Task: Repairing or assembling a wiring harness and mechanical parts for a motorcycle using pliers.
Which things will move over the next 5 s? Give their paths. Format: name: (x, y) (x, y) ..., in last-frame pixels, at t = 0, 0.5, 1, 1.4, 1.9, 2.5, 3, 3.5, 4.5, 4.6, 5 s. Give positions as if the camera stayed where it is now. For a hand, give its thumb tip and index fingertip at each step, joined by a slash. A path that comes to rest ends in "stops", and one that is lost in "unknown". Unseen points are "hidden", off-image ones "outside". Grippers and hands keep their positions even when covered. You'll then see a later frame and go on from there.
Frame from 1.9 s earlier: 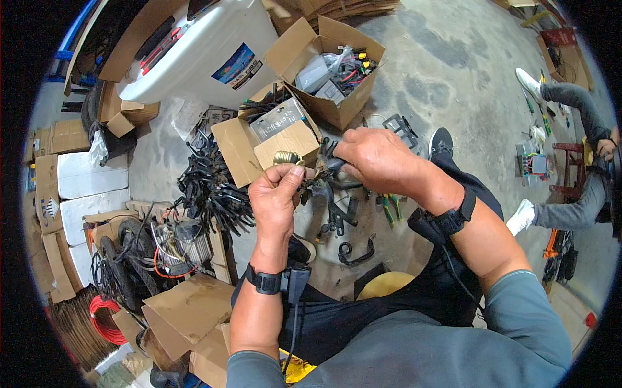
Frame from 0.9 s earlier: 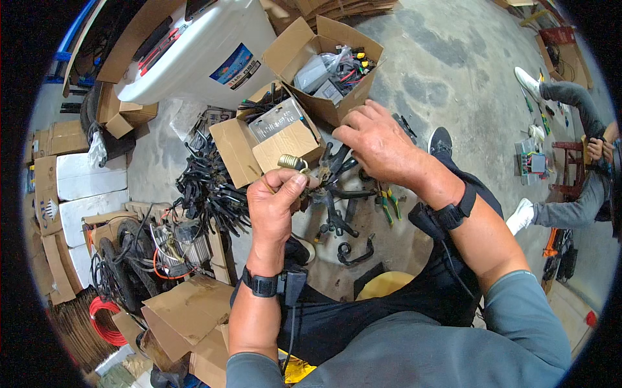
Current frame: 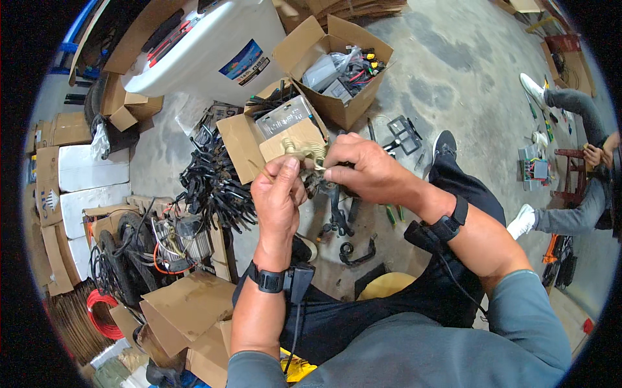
wire-tied bundle of black levers and brass springs: (316, 173) (319, 178) (335, 171) (327, 164) (353, 180) (367, 165) (353, 167) (339, 175) (326, 178) (327, 177) (326, 172)
left hand: (289, 160)/(301, 162) (276, 170)/(294, 159) (342, 187)/(339, 178) (345, 189)/(342, 181) (321, 157)/(314, 141) (372, 219)/(335, 152) (350, 195)/(327, 153) (300, 166)/(290, 151) (305, 167)/(301, 165) (305, 167)/(301, 166) (298, 162)/(298, 169)
right hand: (331, 175)/(333, 170) (331, 169)/(337, 169) (338, 180)/(338, 175) (330, 200)/(320, 193) (378, 111)/(372, 141) (393, 87)/(381, 112) (379, 97)/(369, 119) (349, 139)/(352, 162) (350, 178)/(333, 152) (351, 177)/(336, 153) (354, 177)/(352, 166)

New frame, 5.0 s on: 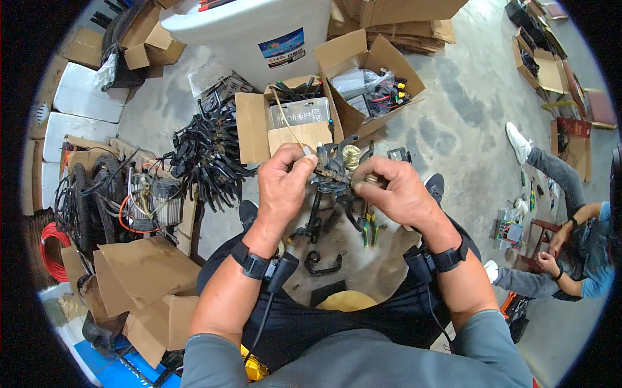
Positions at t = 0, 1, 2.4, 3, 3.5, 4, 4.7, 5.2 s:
wire-tied bundle of black levers and brass springs: (335, 178) (351, 189) (350, 179) (341, 175) (347, 189) (331, 193) (338, 179) (340, 175)
left hand: (311, 159)/(308, 166) (329, 177)/(327, 176) (337, 175)/(342, 168) (331, 169)/(332, 154) (340, 190)/(344, 179) (331, 172)/(332, 163) (331, 167)/(338, 169) (323, 158)/(331, 161)
right hand: (361, 190)/(361, 180) (378, 185)/(381, 183) (366, 170)/(356, 153) (357, 166)/(350, 152) (356, 173)/(351, 166) (339, 196)/(343, 192) (358, 164)/(344, 155) (351, 189)/(345, 140)

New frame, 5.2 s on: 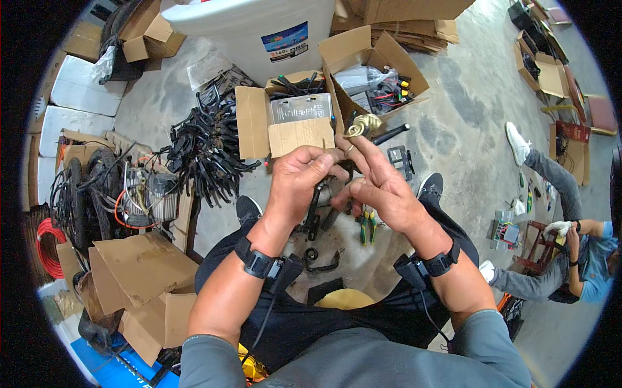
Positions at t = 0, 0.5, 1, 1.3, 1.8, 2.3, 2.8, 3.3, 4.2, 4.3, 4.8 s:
wire-tied bundle of black levers and brass springs: (345, 173) (348, 175) (353, 188) (342, 193) (356, 193) (345, 178) (330, 174) (330, 165) (319, 172) (307, 168) (304, 181)
left hand: (327, 155)/(335, 158) (340, 167)/(344, 174) (346, 188)/(343, 195) (334, 167)/(337, 174) (351, 196)/(349, 203) (316, 166)/(323, 172) (285, 140)/(295, 152) (293, 143)/(299, 152) (276, 132)/(285, 141) (267, 128)/(275, 138) (275, 148)/(281, 155)
right hand: (356, 187)/(351, 137) (347, 195)/(344, 151) (355, 190)/(341, 155) (359, 179)/(354, 166) (363, 167)/(363, 159) (364, 153)/(364, 140) (370, 151)/(369, 143) (368, 154)/(371, 134) (374, 151)/(374, 141) (386, 145)/(383, 134) (378, 146)/(375, 139)

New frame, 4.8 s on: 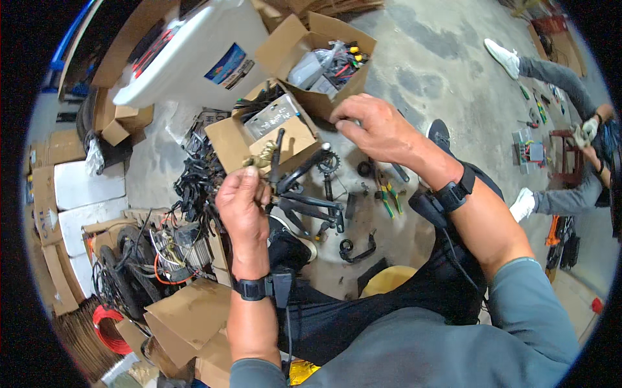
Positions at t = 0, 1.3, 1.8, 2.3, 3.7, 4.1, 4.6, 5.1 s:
wire-tied bundle of black levers and brass springs: (288, 186) (266, 221) (286, 198) (284, 196) (336, 302) (339, 306) (344, 304) (346, 306)
green and yellow pliers: (387, 194) (387, 201) (387, 195) (391, 195) (369, 290) (375, 301) (380, 299) (376, 295)
left hand: (249, 169)/(257, 172) (222, 205)/(233, 203) (251, 210)/(262, 214) (262, 209)/(273, 212) (298, 292)/(312, 288) (307, 294)/(321, 287) (314, 291)/(327, 284) (320, 288)/(331, 286)
right hand: (344, 124)/(339, 118) (396, 225)/(396, 222) (390, 211)/(396, 198) (392, 201)/(395, 194) (389, 318)/(386, 305) (395, 326)/(393, 313) (399, 325)/(397, 306) (392, 323)/(395, 286)

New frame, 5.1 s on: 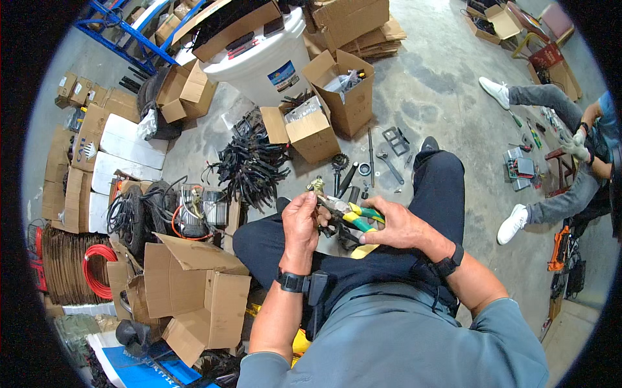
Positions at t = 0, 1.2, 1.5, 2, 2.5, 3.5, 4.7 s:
wire-tied bundle of black levers and brass springs: (328, 219) (331, 216) (347, 222) (362, 222) (366, 222) (351, 211) (359, 214)
green and yellow pliers: (354, 214) (359, 200) (354, 190) (393, 153) (432, 96) (359, 104) (363, 90)
left hand: (311, 193)/(320, 197) (317, 195)/(326, 198) (339, 205)/(344, 211) (352, 214)/(358, 219) (351, 219)/(359, 219) (356, 202)/(361, 192) (351, 219)/(356, 217)
right hand: (364, 239)/(369, 209) (366, 219)/(359, 214) (358, 198)/(349, 192) (396, 156)/(379, 153) (444, 84)/(407, 78) (361, 131)/(338, 124) (360, 90)/(346, 98)

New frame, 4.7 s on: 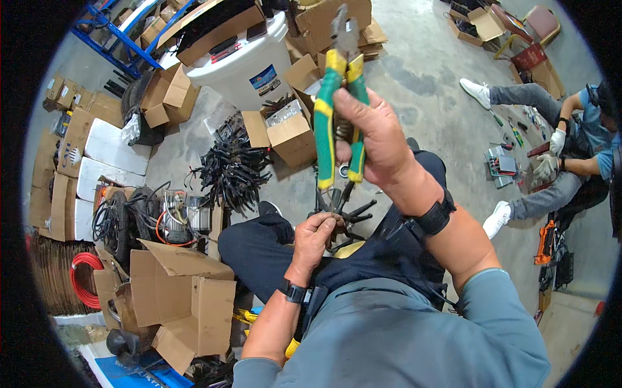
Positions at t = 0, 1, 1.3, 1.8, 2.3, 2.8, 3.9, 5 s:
wire-tied bundle of black levers and brass springs: (340, 213) (304, 204) (307, 211) (328, 212) (331, 217) (337, 224) stops
green and yellow pliers: (341, 92) (356, 185) (335, 212) (346, 212) (350, 214) (353, 221) stops
left hand: (333, 220)/(338, 218) (273, 196)/(282, 197) (285, 201)/(292, 193) (308, 210)/(310, 194) (323, 218)/(323, 199) (330, 226)/(329, 205) (337, 217)/(336, 200) (331, 218)/(332, 202)
right hand: (339, 92)/(325, 100) (356, 197)/(351, 195) (344, 232)/(341, 229) (365, 230)/(360, 212) (373, 228)/(362, 205) (371, 234)/(366, 214) (370, 242)/(362, 229) (370, 248)/(360, 233)

